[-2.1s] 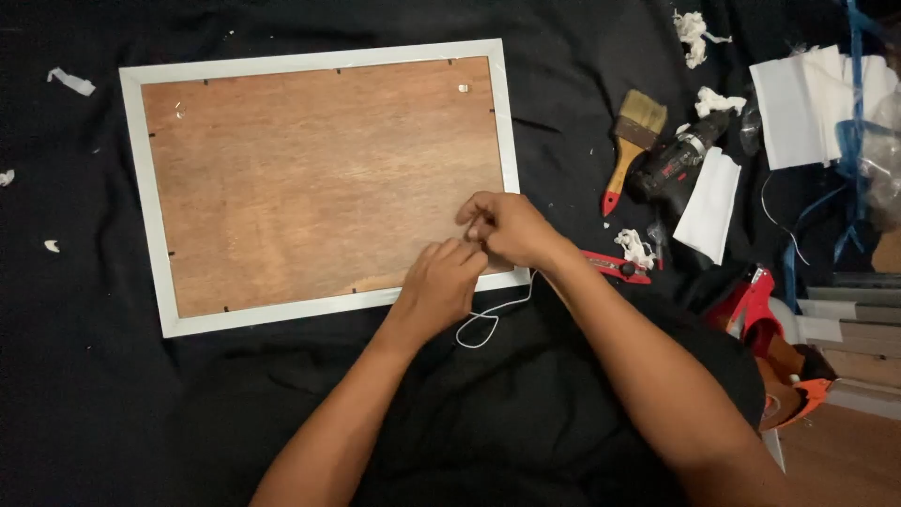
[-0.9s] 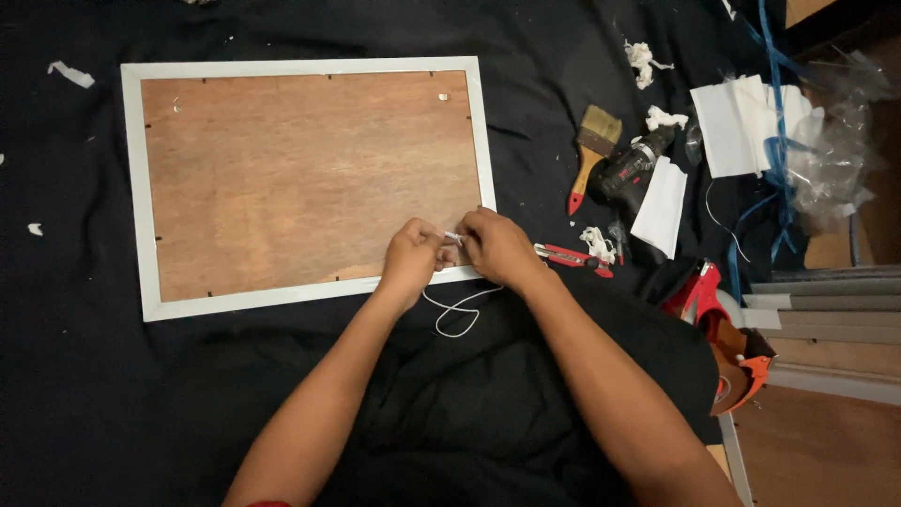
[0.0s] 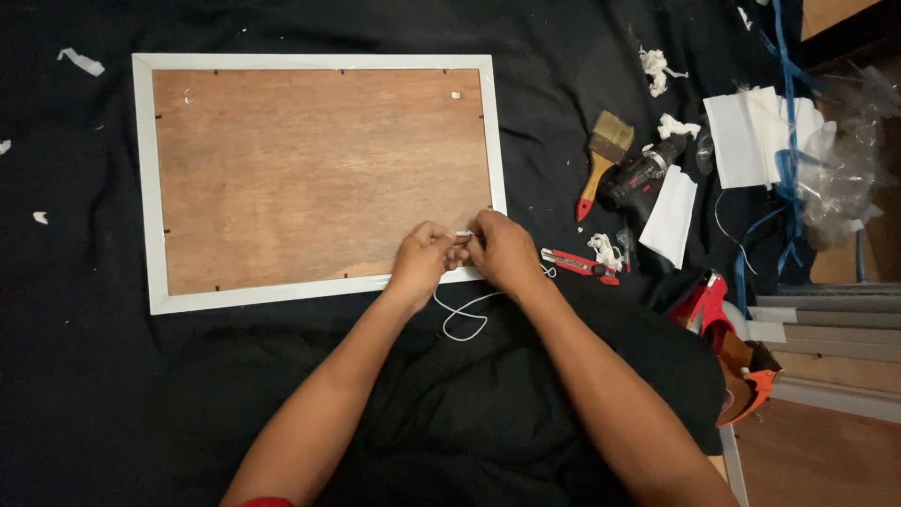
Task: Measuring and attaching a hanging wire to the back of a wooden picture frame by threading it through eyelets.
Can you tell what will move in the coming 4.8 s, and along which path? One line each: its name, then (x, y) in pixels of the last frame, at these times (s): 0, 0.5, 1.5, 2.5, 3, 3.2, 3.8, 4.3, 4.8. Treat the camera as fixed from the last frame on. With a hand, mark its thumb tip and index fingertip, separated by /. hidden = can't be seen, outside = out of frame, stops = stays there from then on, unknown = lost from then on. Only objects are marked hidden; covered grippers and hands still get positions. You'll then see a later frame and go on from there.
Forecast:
white hanging cord: (459, 310) (457, 309) (456, 310) (453, 312) (454, 310) (454, 309) (471, 284) (458, 284) (464, 267)
left hand: (450, 234)/(454, 235) (451, 230)/(451, 229) (451, 230)/(450, 230) (454, 234)/(457, 238) (454, 235)/(456, 239) (458, 239)/(463, 243) (463, 276)/(465, 281) (447, 277)/(446, 286) (456, 281)/(455, 289)
right hand: (472, 241)/(477, 237) (479, 243)/(475, 238) (478, 237)/(476, 237) (477, 234)/(482, 235) (470, 241)/(469, 244) (470, 233)/(467, 245) (474, 245)/(472, 250) (483, 240)/(484, 248) (475, 242)/(478, 263)

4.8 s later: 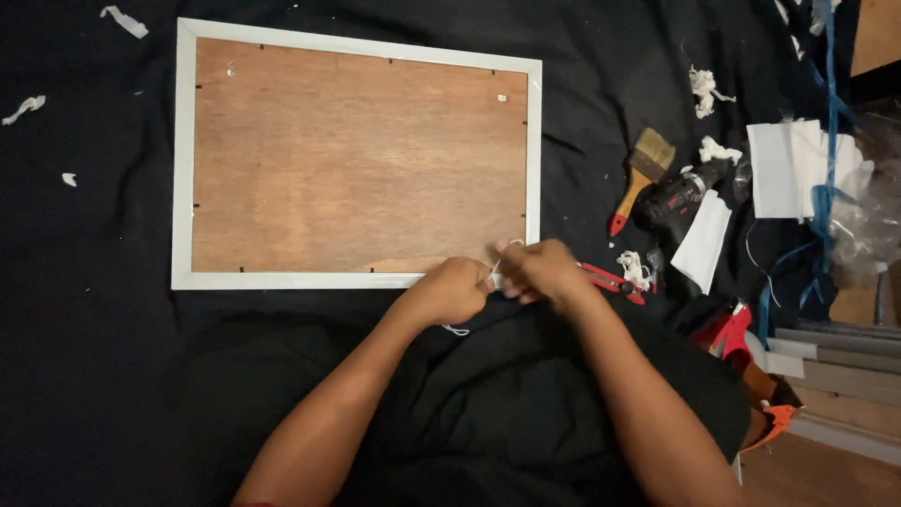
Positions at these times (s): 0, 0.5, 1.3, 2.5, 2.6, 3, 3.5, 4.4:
white hanging cord: (493, 275) (512, 276) (445, 336) (535, 247) (529, 244) (519, 268) (528, 285) (529, 251)
white picture frame with wooden backing: (362, 161) (362, 161) (362, 161) (362, 161) (368, 172) (358, 186) stops
left hand: (486, 289)/(482, 296) (510, 298)/(513, 304) outside/(377, 505) (458, 231)/(445, 217) (447, 242)/(435, 193) (428, 256)/(415, 208) (464, 220)/(460, 219) (511, 117)/(496, 122)
right hand: (505, 251)/(505, 271) (497, 247)/(500, 261) (483, 323)/(487, 313) (539, 188)/(531, 194) (538, 191)/(529, 193) (539, 224)/(527, 228) (502, 220)/(493, 193) (535, 128)/(531, 123)

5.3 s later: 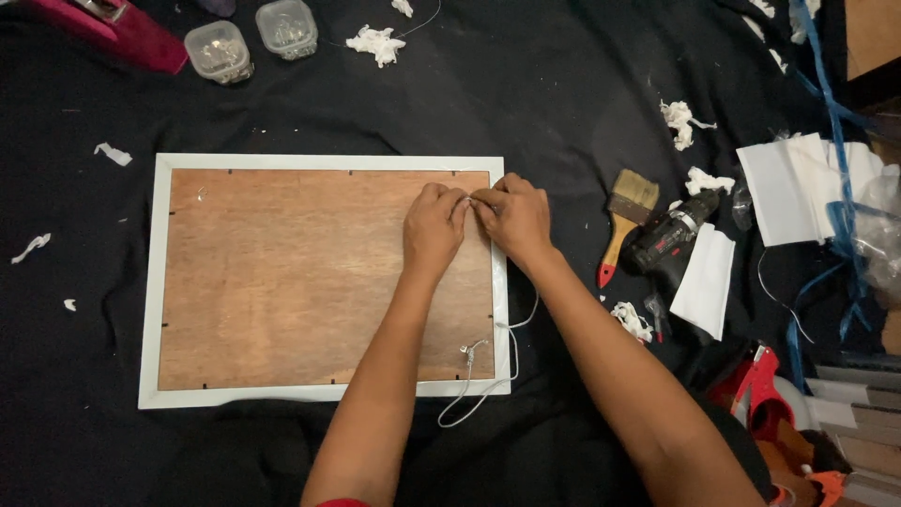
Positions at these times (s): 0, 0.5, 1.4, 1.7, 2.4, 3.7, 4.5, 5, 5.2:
white hanging cord: (511, 328) (513, 289) (486, 295) (486, 295) (485, 269) (422, 208) (470, 245) (473, 236) (473, 233)
left hand: (466, 203)/(466, 194) (538, 382)/(534, 381) (481, 302)/(479, 298) (474, 242)/(478, 243) (472, 227)/(470, 227) (463, 231)/(465, 219) (471, 226)/(473, 230) (466, 229)/(466, 232) (463, 227)/(460, 232)
right hand: (480, 205)/(477, 200) (485, 215)/(479, 226) (509, 326)/(496, 322) (511, 352)/(500, 351) (544, 331)/(540, 328) (474, 187)/(488, 190) (479, 229)/(467, 221) (472, 228)/(493, 256) (480, 233)/(494, 254)

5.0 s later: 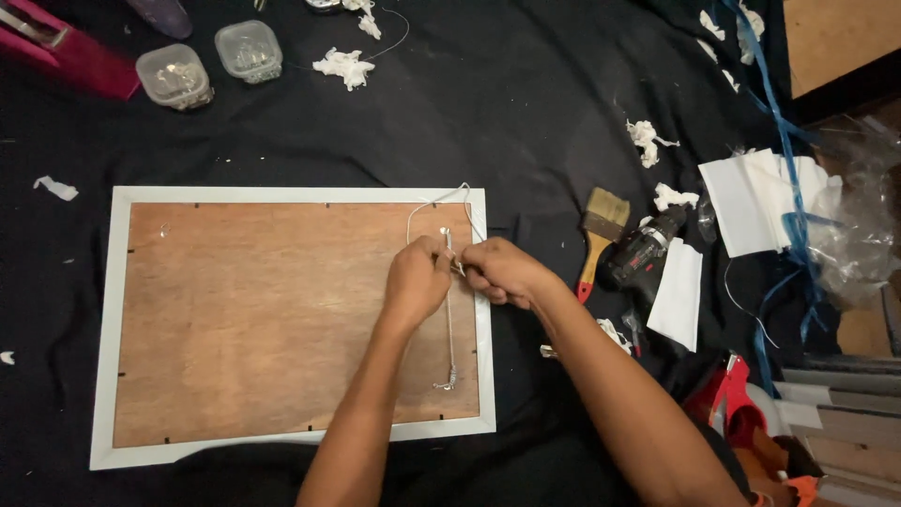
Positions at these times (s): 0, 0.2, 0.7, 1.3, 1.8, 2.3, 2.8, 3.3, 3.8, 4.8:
white hanging cord: (453, 262) (454, 260) (465, 243) (447, 247) (446, 245) (447, 241) (450, 248) (450, 252) (451, 255) (453, 247)
right hand: (452, 254)/(475, 282) (460, 260)/(476, 281) (603, 171)/(616, 170) (465, 246)/(460, 245) (438, 219)/(435, 223) (470, 229)/(465, 222) (461, 262)/(457, 255) (470, 252)/(479, 258) (491, 263)/(488, 272) (523, 247)/(569, 144)

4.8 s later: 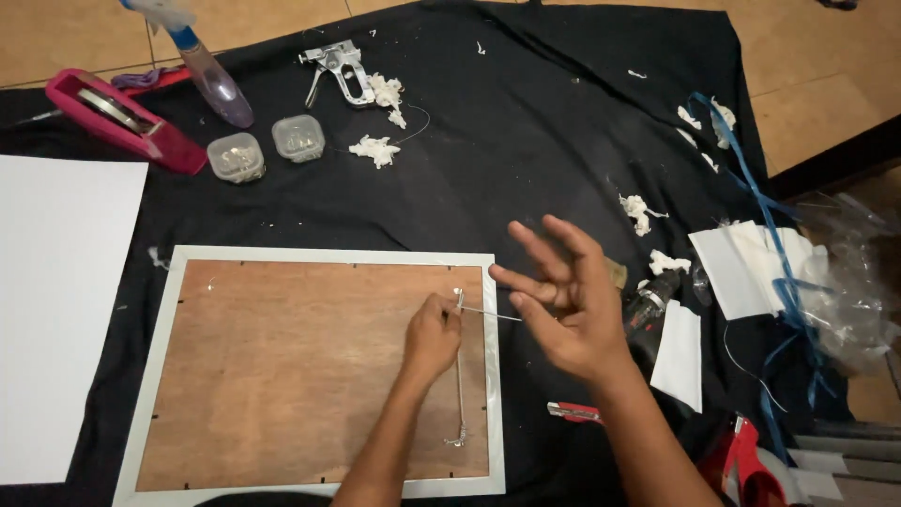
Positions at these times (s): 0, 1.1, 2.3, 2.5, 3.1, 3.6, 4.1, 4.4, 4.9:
right hand: (522, 303)/(556, 219) (504, 292)/(513, 236) (505, 283)/(515, 239) (509, 280)/(516, 236) (513, 293)/(520, 238) (506, 301)/(515, 246) (515, 280)/(524, 240) stops

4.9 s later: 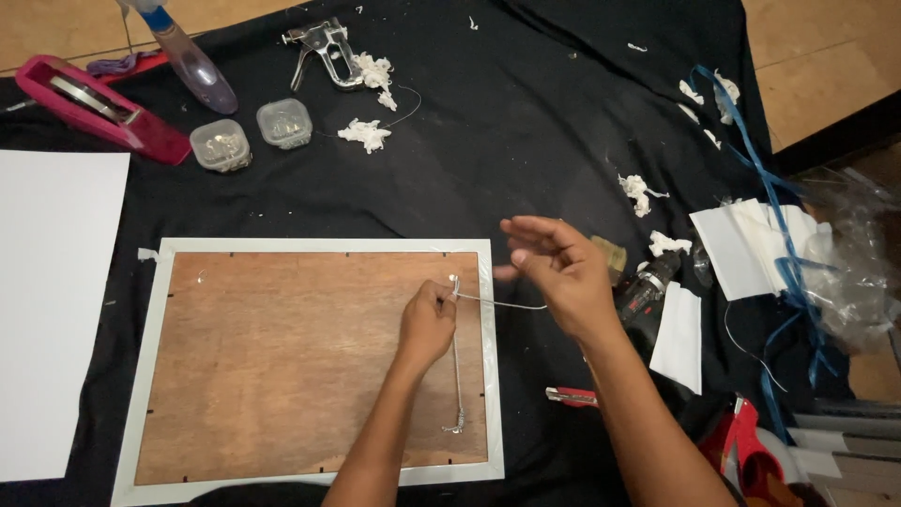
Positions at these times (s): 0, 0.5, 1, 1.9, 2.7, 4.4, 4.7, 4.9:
white hanging cord: (459, 297) (459, 296) (459, 296) (460, 298) (459, 299) (452, 398) (453, 379) (450, 314)
left hand: (453, 301)/(453, 303) (453, 302)/(452, 303) (452, 302)/(452, 301) (452, 301)/(452, 303) (452, 301)/(452, 302) (441, 320)/(441, 311) stops
right hand: (512, 258)/(517, 217) (507, 269)/(510, 229) (514, 258)/(517, 229) (523, 259)/(512, 233) (506, 265)/(500, 249) (422, 284)/(413, 281) (449, 274)/(453, 273) (472, 316)/(468, 311)

